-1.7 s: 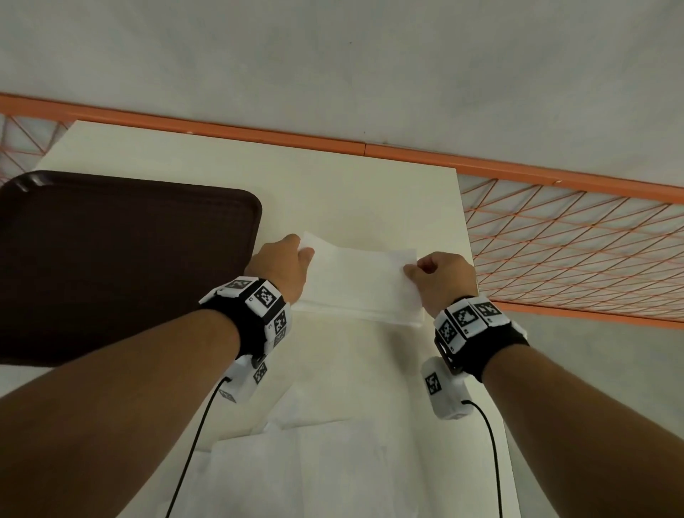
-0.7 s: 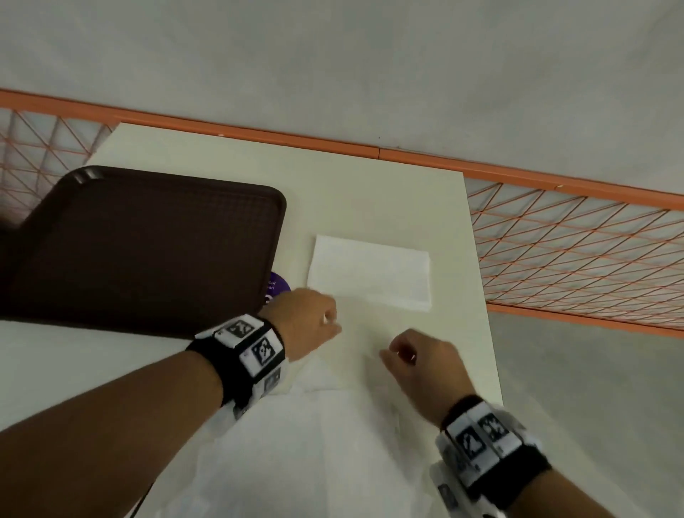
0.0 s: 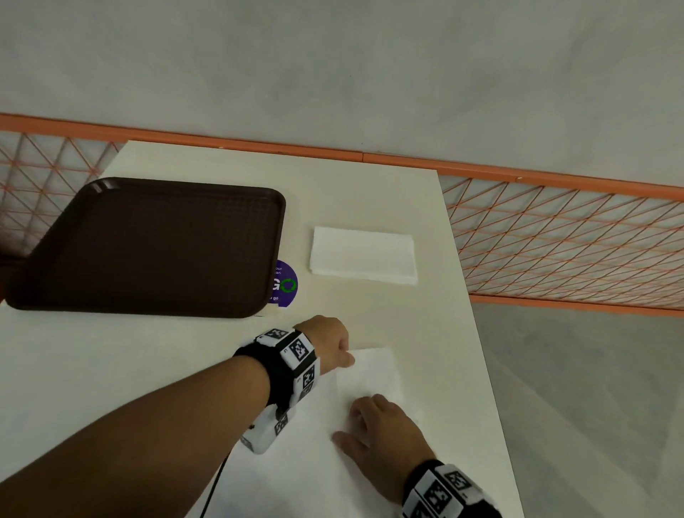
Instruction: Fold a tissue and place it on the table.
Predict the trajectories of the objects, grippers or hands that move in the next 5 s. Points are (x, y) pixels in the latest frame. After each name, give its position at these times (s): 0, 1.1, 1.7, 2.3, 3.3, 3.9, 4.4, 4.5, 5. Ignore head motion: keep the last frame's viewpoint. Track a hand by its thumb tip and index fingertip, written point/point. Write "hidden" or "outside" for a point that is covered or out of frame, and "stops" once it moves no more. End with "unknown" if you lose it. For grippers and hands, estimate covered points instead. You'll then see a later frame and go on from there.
white paper tissue: (333, 417) (321, 383) (324, 369) (335, 409) (334, 413) (337, 401) (340, 391) (346, 387) (368, 303)
left hand: (352, 358)/(341, 358) (260, 339)/(269, 319) (268, 354)/(269, 350) (288, 374)/(284, 374) (314, 402)/(294, 365) (308, 389)/(309, 383) (319, 353)/(326, 349) (338, 343)/(346, 339) (330, 266)/(340, 267)
right hand: (333, 430)/(349, 411) (373, 382)/(382, 350) (373, 375)/(376, 374) (378, 385)/(377, 385) (357, 396)/(361, 371) (376, 393)/(381, 394) (379, 377)/(381, 373) (378, 371)/(382, 371) (404, 325)/(402, 317)

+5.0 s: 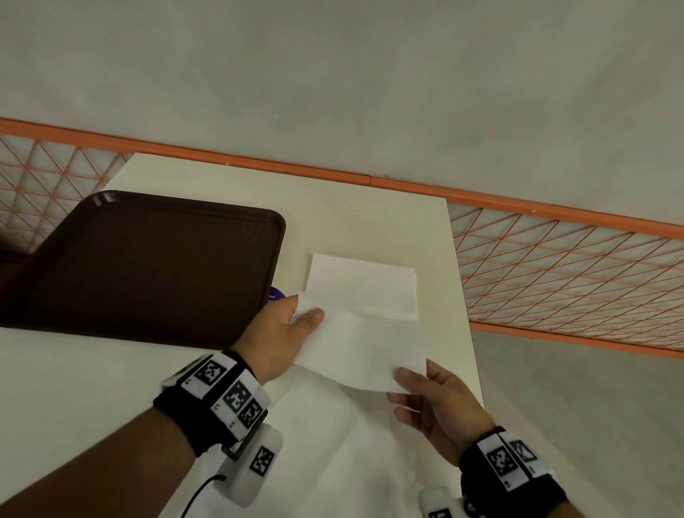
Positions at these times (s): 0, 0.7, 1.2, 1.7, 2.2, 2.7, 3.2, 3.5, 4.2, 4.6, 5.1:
white paper tissue: (360, 347) (367, 283) stops
white paper tissue: hidden (302, 434) (302, 434) (302, 434) (302, 434) (335, 493) (319, 506) (321, 510) (336, 495) (322, 447) (312, 451)
left hand: (321, 307)/(331, 308) (326, 260)/(311, 271) (320, 259)/(308, 269) (324, 266)/(307, 271) (343, 293)/(332, 289) (361, 465)/(367, 421) (353, 465)/(364, 432) (353, 464)/(362, 431) (369, 468)/(356, 458) (283, 360)/(293, 350) (247, 373)/(262, 362)
right hand: (397, 377)/(395, 367) (407, 291)/(409, 301) (401, 293)/(411, 307) (403, 295)/(414, 308) (396, 329)/(406, 342) (375, 496)/(395, 498) (366, 515)/(390, 490) (370, 508)/(397, 458) (376, 509)/(377, 483) (382, 457)/(373, 435) (366, 429)/(377, 390)

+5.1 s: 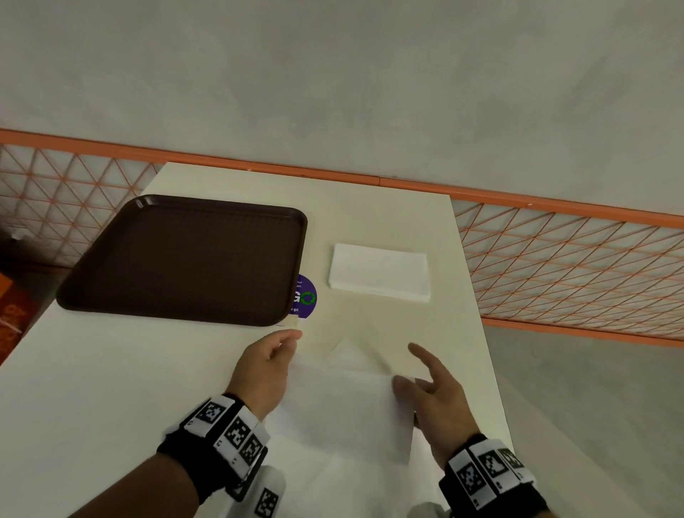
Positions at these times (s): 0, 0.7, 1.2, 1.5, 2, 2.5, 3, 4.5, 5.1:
white paper tissue: (344, 411) (352, 389) (349, 380) (342, 407) (340, 406) (336, 408) (340, 406) (366, 354) (385, 268)
left hand: (291, 336)/(302, 329) (308, 365)/(310, 359) (299, 341)/(304, 350) (300, 360)/(286, 375) (325, 384)/(322, 369) (305, 396)/(290, 395) (307, 390)/(295, 363) (316, 333)/(323, 342) (340, 250)/(332, 267)
right hand: (395, 381)/(402, 349) (392, 372)/(392, 367) (398, 360)/(399, 366) (385, 374)/(385, 381) (357, 387)/(360, 375) (370, 407)/(379, 400) (369, 386)/(377, 365) (413, 358)/(411, 362) (432, 264)/(429, 274)

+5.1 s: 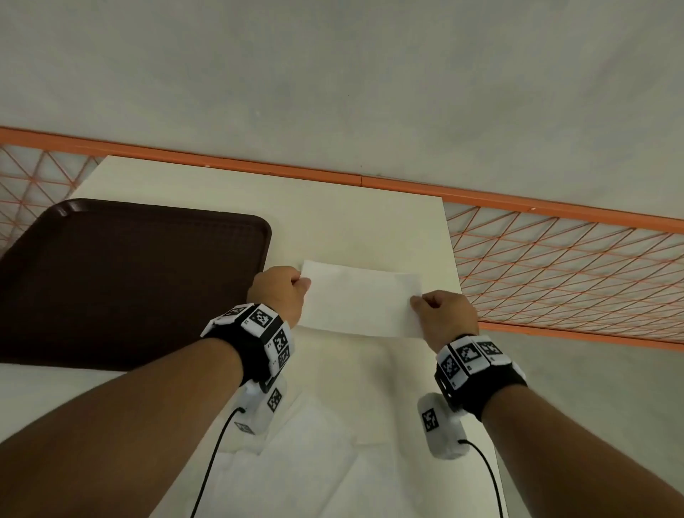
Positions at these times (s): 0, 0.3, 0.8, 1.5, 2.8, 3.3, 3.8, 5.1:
white paper tissue: (294, 468) (294, 468) (294, 468) (294, 468) (313, 511) outside (328, 508) (321, 449)
left hand: (304, 276)/(294, 297) (310, 268)/(303, 278) (305, 271)/(295, 278) (313, 276)/(294, 290) (336, 506)/(337, 454) (336, 491)/(346, 434) (321, 453)/(310, 454) (255, 450)/(257, 411)
right hand: (417, 293)/(414, 305) (413, 285)/(414, 295) (405, 292)/(411, 296) (405, 292)/(412, 311) (347, 501)/(368, 482) (351, 498)/(342, 506) outside (364, 480)/(366, 447)

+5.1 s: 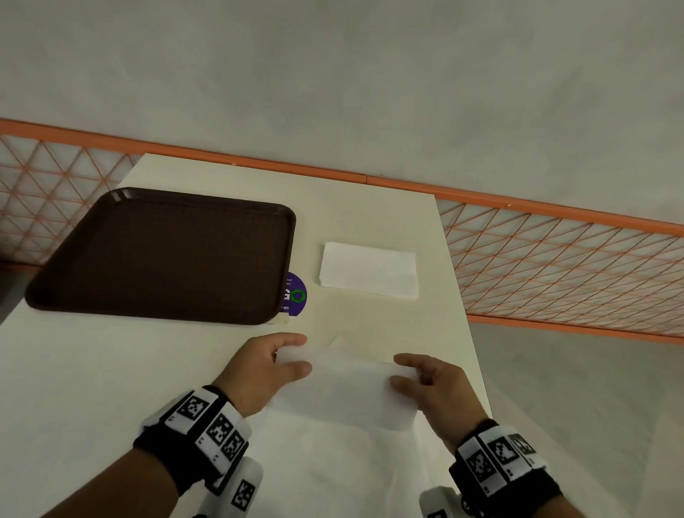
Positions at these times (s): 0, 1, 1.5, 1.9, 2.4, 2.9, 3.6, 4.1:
white paper tissue: (345, 389) (342, 406) (338, 413) (342, 414) (343, 412) (345, 411) (351, 409) (363, 359)
left hand: (309, 364)/(308, 338) (297, 362)/(296, 364) (306, 370)/(297, 355) (330, 391)/(320, 371) (331, 399)/(325, 381) (305, 404)/(293, 394) (310, 411)/(306, 409) (324, 314)/(326, 315)
right hand: (392, 382)/(393, 360) (388, 377)/(392, 385) (375, 384)/(381, 362) (361, 395)/(363, 379) (360, 405)/(361, 399) (398, 399)/(398, 395) (386, 387)/(390, 381) (404, 353)/(410, 358)

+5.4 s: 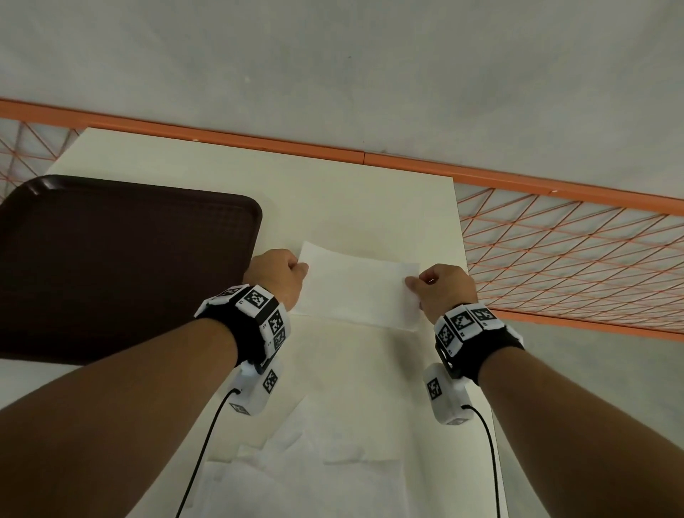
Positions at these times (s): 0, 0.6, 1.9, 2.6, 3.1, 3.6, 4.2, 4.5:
white paper tissue: (358, 286) (355, 287) (344, 309) stops
white paper tissue: (273, 496) (273, 496) outside outside (310, 487) (308, 480) (310, 463) (309, 481)
left hand: (301, 261)/(292, 280) (300, 267)/(281, 281) outside/(303, 478) outside/(269, 516) (247, 435)/(230, 408) (250, 465)/(252, 439) (241, 435)/(245, 435) (250, 424)/(253, 423)
right hand: (407, 275)/(416, 284) (408, 279)/(420, 284) outside/(322, 497) (370, 512)/(371, 517) (372, 501)/(382, 467) (374, 491)/(378, 465) (388, 464)/(390, 469) (380, 449)/(378, 459)

